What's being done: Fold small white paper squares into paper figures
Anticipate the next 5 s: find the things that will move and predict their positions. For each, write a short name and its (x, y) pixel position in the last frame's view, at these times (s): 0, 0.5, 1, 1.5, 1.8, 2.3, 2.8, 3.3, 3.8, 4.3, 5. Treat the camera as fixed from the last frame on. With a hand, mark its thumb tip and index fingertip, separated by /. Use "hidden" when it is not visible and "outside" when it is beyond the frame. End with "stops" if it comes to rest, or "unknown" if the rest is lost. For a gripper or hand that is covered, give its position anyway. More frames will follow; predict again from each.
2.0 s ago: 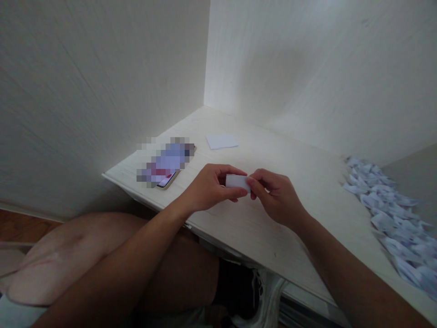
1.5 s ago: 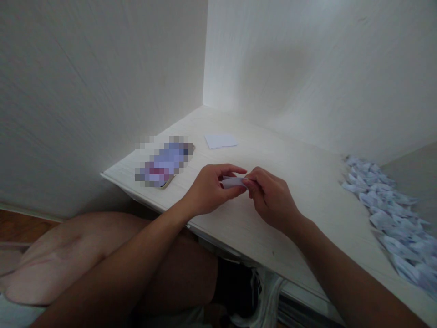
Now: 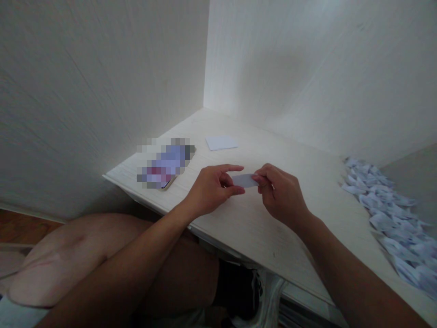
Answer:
small folded white paper: (244, 180) (245, 177) (240, 179) (237, 180) (238, 179) (236, 181) (236, 181) (236, 180) (235, 178) (241, 176) (246, 176)
left hand: (245, 190)/(245, 169) (245, 187)/(245, 167) (249, 189)/(248, 170) (246, 189)/(247, 172) (247, 189)/(247, 170) (249, 191)/(248, 172) (247, 191)/(246, 170) (249, 191)/(245, 171) (249, 191)/(244, 169) (247, 185)/(242, 162) (249, 176)/(244, 176)
right hand: (256, 175)/(257, 186) (255, 174)/(258, 187) (249, 175)/(252, 188) (247, 177)/(250, 190) (247, 176)/(251, 189) (246, 178)/(249, 191) (245, 179)/(249, 194) (245, 179)/(250, 193) (246, 179)/(250, 193) (251, 174)/(254, 188) (248, 175)/(249, 176)

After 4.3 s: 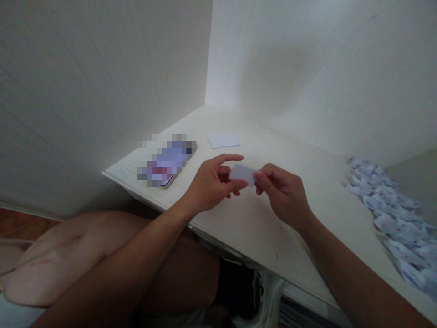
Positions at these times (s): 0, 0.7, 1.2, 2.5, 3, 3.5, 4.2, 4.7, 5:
small folded white paper: (244, 175) (249, 175) (245, 173) (230, 192) (229, 194) (231, 196) stops
left hand: (250, 185)/(244, 160) (253, 175)/(246, 175) (244, 164)/(243, 167) (227, 182)/(228, 176) (224, 184)/(229, 184) (221, 191)/(233, 192) (222, 191)/(235, 194) stops
right hand: (254, 172)/(256, 188) (251, 174)/(251, 175) (253, 176)/(255, 170) (239, 193)/(230, 188) (240, 192)/(235, 195) stops

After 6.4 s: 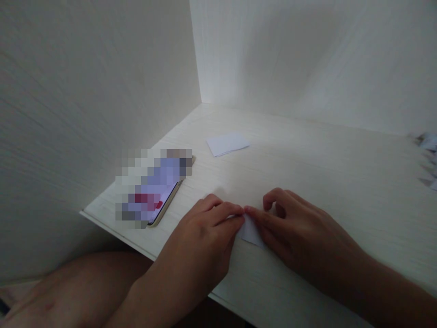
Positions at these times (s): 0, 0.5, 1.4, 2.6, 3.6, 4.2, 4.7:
small folded white paper: (249, 230) (248, 229) (244, 224) (264, 230) (268, 228) (262, 227) (259, 227)
left hand: (233, 223)/(249, 227) (238, 234)/(247, 221) (225, 261)/(235, 231) (260, 233)/(262, 212) (268, 220)/(265, 220) (251, 220)/(256, 218) (246, 223)/(252, 224)
right hand: (260, 217)/(250, 217) (259, 218)/(252, 219) (259, 222)/(248, 205) (260, 238)/(249, 199) (265, 211)/(270, 216) (267, 211)/(268, 215) (268, 221)/(259, 216)

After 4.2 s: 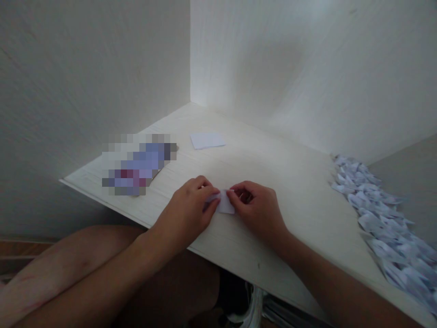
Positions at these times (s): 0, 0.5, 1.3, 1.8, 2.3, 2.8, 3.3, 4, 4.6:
small folded white paper: (223, 201) (221, 202) (219, 197) (215, 195) (215, 196) (216, 195) (215, 194) (213, 195) (214, 200)
left hand: (216, 195)/(220, 196) (212, 198)/(217, 201) (213, 197)/(217, 200) (208, 197)/(212, 202) (207, 207)/(214, 210) (203, 213)/(214, 211) (204, 216)/(214, 210) (208, 216)/(216, 203) (212, 220)/(215, 205)
right hand: (229, 191)/(229, 194) (228, 196)/(223, 194) (225, 197)/(218, 195) (224, 201)/(213, 199) (223, 202)/(212, 202) (222, 203)/(212, 203) (222, 204)/(214, 204) (220, 212)/(212, 194) (220, 214)/(212, 195)

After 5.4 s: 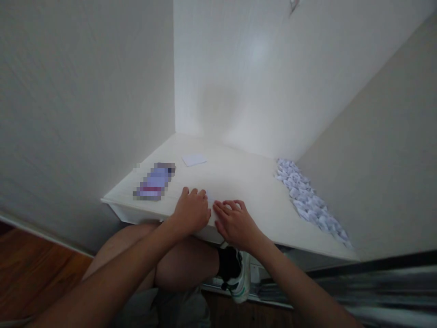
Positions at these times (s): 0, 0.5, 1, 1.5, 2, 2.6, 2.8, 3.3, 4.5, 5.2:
small folded white paper: (212, 209) (209, 197) (212, 198) (219, 214) (218, 174) (212, 168) (211, 168) (212, 168) (212, 172) (211, 174)
left hand: (210, 206)/(205, 203) (207, 195)/(207, 188) (216, 194)/(206, 192) (227, 221)/(218, 205) (223, 179)/(218, 167) (214, 171)/(211, 163) (215, 171)/(211, 162) (213, 171)/(210, 161) (215, 171)/(204, 165) (210, 172)/(201, 166)
right hand: (216, 220)/(212, 207) (205, 228)/(211, 205) (224, 217)/(230, 208) (227, 218)/(232, 205) (221, 178)/(221, 170) (214, 171)/(213, 164) (216, 170)/(214, 165) (214, 172)/(214, 164) (211, 172)/(218, 171) (213, 172)/(217, 168)

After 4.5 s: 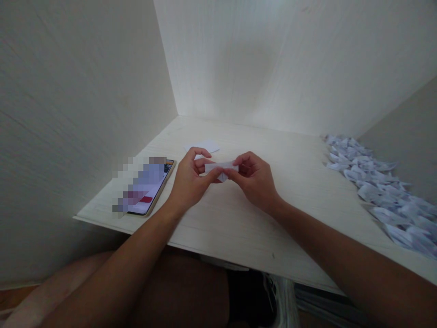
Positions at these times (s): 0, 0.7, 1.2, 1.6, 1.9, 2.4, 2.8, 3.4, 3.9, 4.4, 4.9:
small folded white paper: (222, 169) (222, 171) (224, 165) (224, 171) (219, 174) (223, 180) (234, 184) (242, 193) (232, 173) (230, 170) (228, 172)
left hand: (226, 168)/(209, 158) (219, 169)/(205, 160) (219, 168)/(208, 157) (221, 170)/(217, 168) (223, 169)/(217, 165) (224, 169)/(219, 165) (227, 178)/(226, 174) (229, 192)/(232, 197) (216, 178)/(221, 186) (226, 185)/(229, 190) (226, 186)/(230, 190)
right hand: (221, 169)/(233, 167) (225, 168)/(232, 161) (231, 162)/(240, 157) (227, 163)/(226, 166) (222, 169)/(223, 171) (221, 170)/(223, 174) (226, 176)/(227, 180) (232, 185)/(229, 190) (243, 148)/(235, 161) (239, 152)/(234, 161) (232, 161)/(233, 158)

